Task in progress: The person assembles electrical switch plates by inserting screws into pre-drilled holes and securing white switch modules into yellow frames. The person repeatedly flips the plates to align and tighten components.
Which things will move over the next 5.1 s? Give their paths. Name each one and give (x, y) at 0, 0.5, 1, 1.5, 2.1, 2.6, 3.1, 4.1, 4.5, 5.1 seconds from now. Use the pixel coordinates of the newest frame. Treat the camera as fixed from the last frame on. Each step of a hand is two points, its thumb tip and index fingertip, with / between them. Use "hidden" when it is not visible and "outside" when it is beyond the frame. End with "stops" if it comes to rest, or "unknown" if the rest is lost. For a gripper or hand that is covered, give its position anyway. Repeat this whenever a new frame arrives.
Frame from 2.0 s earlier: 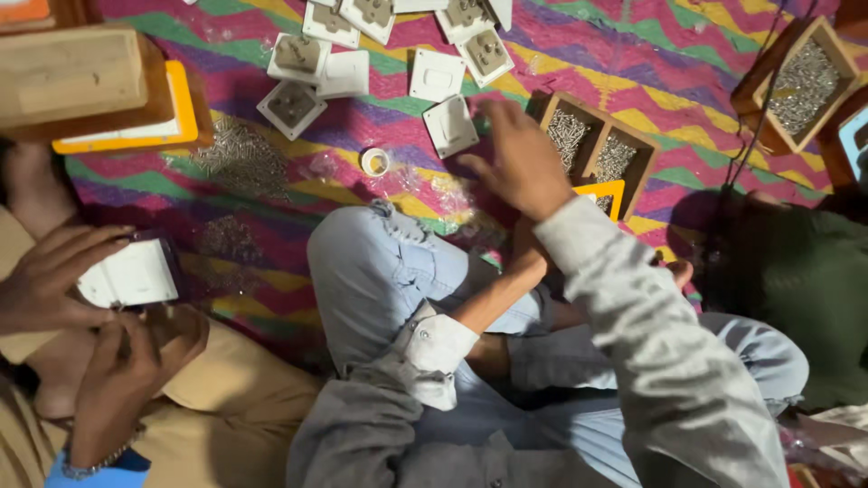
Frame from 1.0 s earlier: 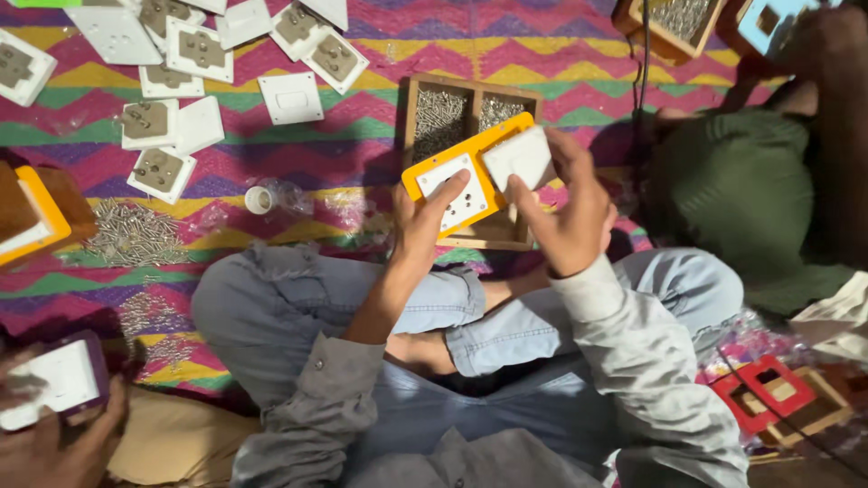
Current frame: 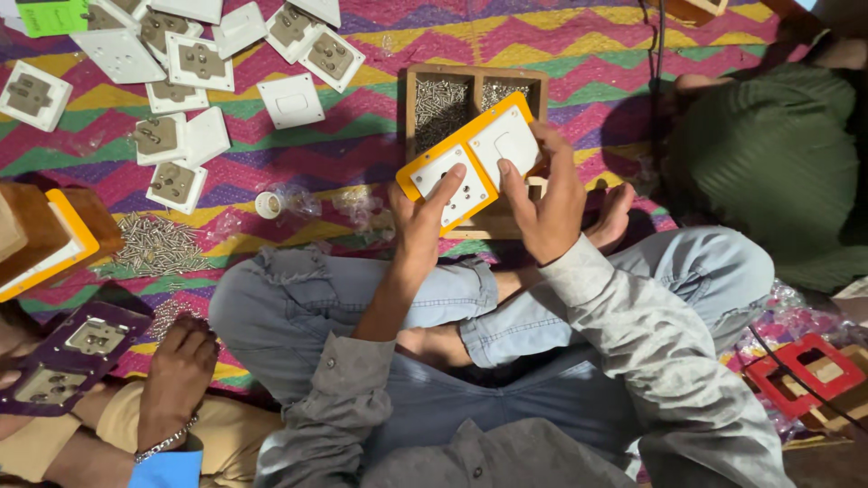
yellow switch plate frame with white socket: (471, 164) (468, 168) (428, 144) (408, 146) (427, 149) (429, 144) (442, 147) (470, 175) (476, 175) (485, 174)
white square switch module: (505, 145) (500, 148) (453, 123) (431, 117) (455, 117) (458, 111) (475, 116) (496, 146) (501, 150) (512, 158)
left hand: (459, 173)/(459, 164) (456, 174)/(455, 161) (404, 163)/(392, 144) (384, 152)/(377, 138) (410, 147)/(404, 135) (413, 142)/(411, 131) (425, 142)/(423, 133) (463, 161)/(465, 157) (464, 163)/(464, 156) (472, 172)/(471, 160)
right hand: (504, 163)/(538, 126) (498, 164)/(536, 140) (533, 104)/(530, 98) (452, 152)/(436, 131) (425, 147)/(404, 118) (425, 147)/(409, 115) (552, 45)/(546, 27) (484, 174)/(483, 158) (490, 166)/(491, 152) (544, 144)/(540, 135)

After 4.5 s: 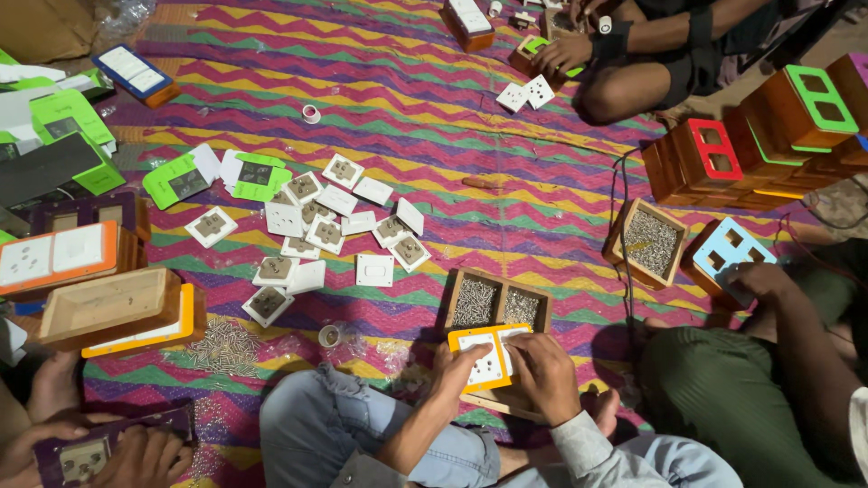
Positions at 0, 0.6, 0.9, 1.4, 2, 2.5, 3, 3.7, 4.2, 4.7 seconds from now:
yellow switch plate frame with white socket: (496, 357) (502, 361) (514, 363) (522, 369) (521, 372) (523, 371) (524, 372) (526, 374) (529, 383) (514, 369)
white square switch module: (514, 350) (524, 356) (539, 360) (543, 369) (541, 373) (538, 374) (538, 377) (540, 352) (540, 359) (533, 358)
left hand: (487, 348)/(487, 344) (493, 356)/(492, 348) (502, 363)/(501, 357) (511, 371)/(508, 366) (512, 372)/(507, 368) (514, 372)/(509, 355) (517, 373)/(508, 350) (520, 406)/(529, 367) (515, 399)/(526, 381) (515, 384)/(508, 354)
right hand: (510, 349)/(512, 339) (551, 343)/(548, 336) (551, 345)/(553, 342) (541, 352)/(547, 343) (547, 360)/(545, 347) (540, 357)/(541, 348) (534, 362)/(540, 356) (546, 378)/(557, 364) (553, 397)/(570, 397) (538, 356)/(548, 358)

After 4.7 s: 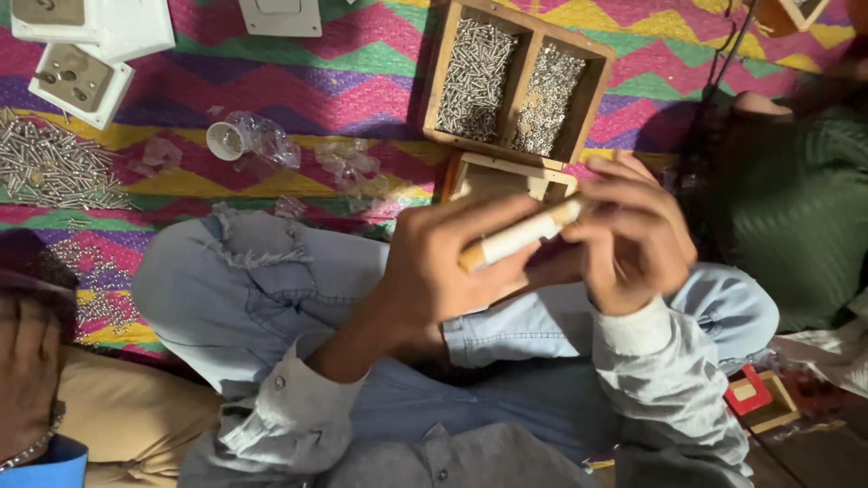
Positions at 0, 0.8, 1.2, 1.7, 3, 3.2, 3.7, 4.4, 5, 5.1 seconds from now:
yellow switch plate frame with white socket: (529, 228) (528, 203) (527, 202) (507, 198) (494, 205) (493, 205) (492, 201) (519, 181) (525, 181) (527, 190)
white square switch module: (566, 213) (545, 212) (542, 208) (529, 202) (523, 206) (523, 205) (524, 201) (545, 188) (553, 181) (555, 188)
left hand: (526, 249)/(523, 204) (516, 217)/(505, 177) (521, 218)/(506, 171) (506, 213)/(492, 169) (493, 200)/(488, 179) (491, 198)/(488, 177) (486, 194)/(485, 176) (527, 195)/(503, 172) (527, 199)/(507, 166) (525, 210)/(512, 166)
right hand: (574, 210)/(592, 214) (543, 188)/(554, 177) (541, 188)/(555, 180) (529, 179)/(540, 157) (512, 174)/(520, 165) (515, 170)/(522, 165) (516, 168)/(526, 150) (545, 156)/(545, 133) (549, 165)/(553, 157) (552, 178)/(562, 167)

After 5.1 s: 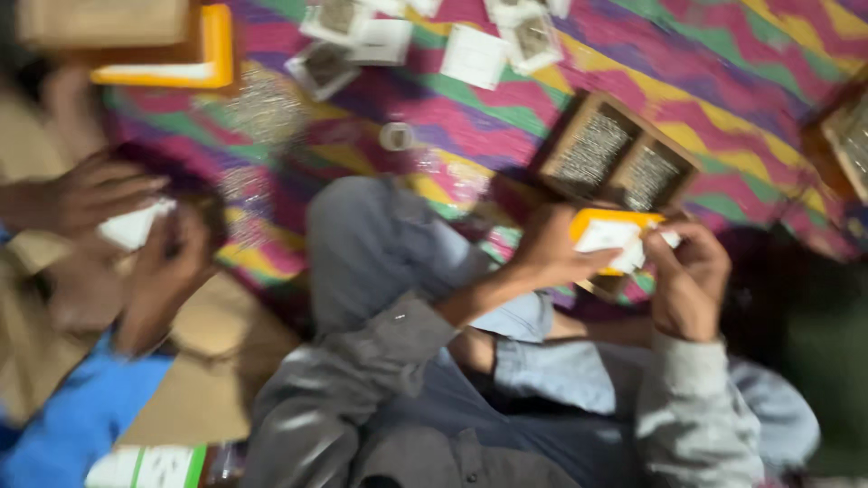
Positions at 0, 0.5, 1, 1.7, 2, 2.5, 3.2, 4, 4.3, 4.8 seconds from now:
yellow switch plate frame with white socket: (627, 240) (652, 293) (650, 320) (647, 330) (643, 350) (646, 339) (648, 318) (635, 280) (606, 251) (596, 242)
white square switch module: (654, 244) (693, 273) (697, 304) (703, 321) (705, 345) (705, 334) (700, 309) (664, 253) (632, 257) (632, 246)
left hand: (626, 251)/(621, 214) (638, 314)/(669, 292) (642, 312)/(661, 301) (632, 309)/(665, 309) (624, 285)/(651, 314) (624, 302)/(650, 317) (643, 318)/(665, 312) (630, 291)/(650, 268) (608, 258)/(606, 233) (585, 233)/(581, 223)
right hand: (649, 238)/(662, 231) (691, 310)/(742, 307) (738, 390)/(758, 385) (769, 419)/(760, 408) (766, 442)/(769, 449) (753, 423)/(757, 422) (724, 381)/(749, 379) (667, 292)/(687, 282) (622, 242)/(645, 223) (615, 267)/(648, 224)

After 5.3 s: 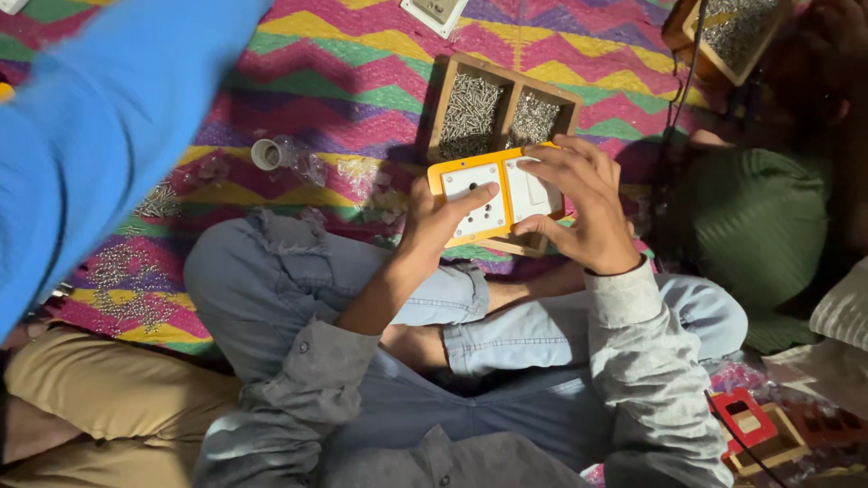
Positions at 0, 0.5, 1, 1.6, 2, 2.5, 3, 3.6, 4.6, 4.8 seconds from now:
yellow switch plate frame with white socket: (500, 194) (503, 208) (511, 212) (512, 224) (517, 217) (519, 215) (523, 214) (522, 209) (488, 207) (490, 208)
white square switch module: (533, 187) (536, 201) (543, 209) (541, 217) (543, 212) (548, 209) (542, 211) (541, 202) (519, 203) (525, 203)
left hand: (491, 191)/(488, 180) (496, 205)/(494, 193) (506, 220)/(504, 200) (522, 240)/(504, 222) (523, 232)/(507, 219) (525, 234)/(508, 210) (526, 231)/(509, 212) (525, 225)/(510, 204) (495, 210)/(491, 190) (488, 209)/(485, 191)
right hand: (513, 233)/(526, 166) (518, 196)/(529, 165) (559, 178)/(565, 170) (554, 179)/(568, 180) (543, 198)/(558, 197) (533, 211)/(548, 203) (531, 197)/(549, 209) (528, 199)/(547, 204) (552, 175)/(531, 173) (555, 186)/(542, 160)

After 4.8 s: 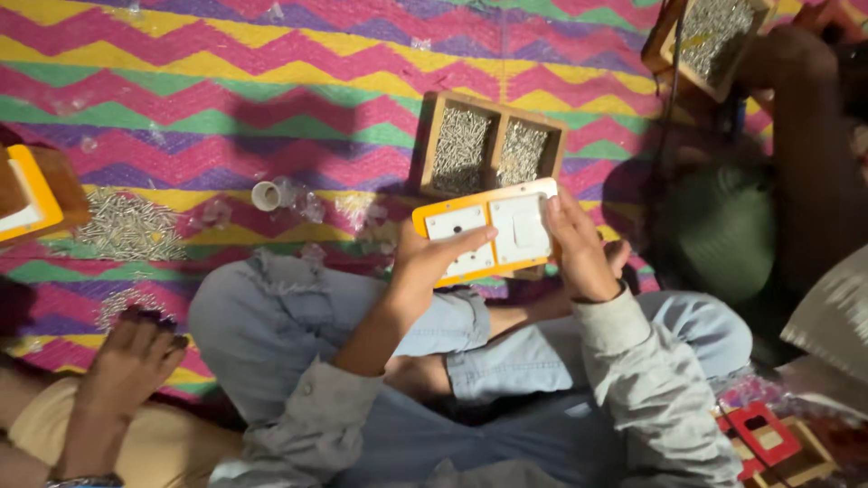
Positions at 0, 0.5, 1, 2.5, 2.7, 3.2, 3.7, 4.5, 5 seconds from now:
yellow switch plate frame with white socket: (488, 233) (480, 230) (489, 223) (526, 256) (514, 268) (519, 234) (494, 228) (500, 227) (432, 171)
white square switch module: (522, 226) (517, 223) (530, 224) (564, 248) (552, 249) (555, 233) (528, 224) (531, 226) (434, 141)
left hand: (486, 235)/(482, 217) (482, 234)/(479, 208) (481, 222)/(452, 191) (506, 277)/(479, 262) (484, 299)/(468, 304) (493, 245)/(458, 223) (477, 220)/(442, 199) (507, 277)/(505, 206) (435, 195)/(435, 163)
right hand: (551, 209)/(536, 183) (510, 273)/(526, 177) (513, 264)/(534, 183) (547, 261)/(576, 240) (554, 301)/(587, 289) (542, 232)/(577, 195) (561, 197)/(550, 221) (563, 197)/(553, 221) (537, 167)/(539, 153)

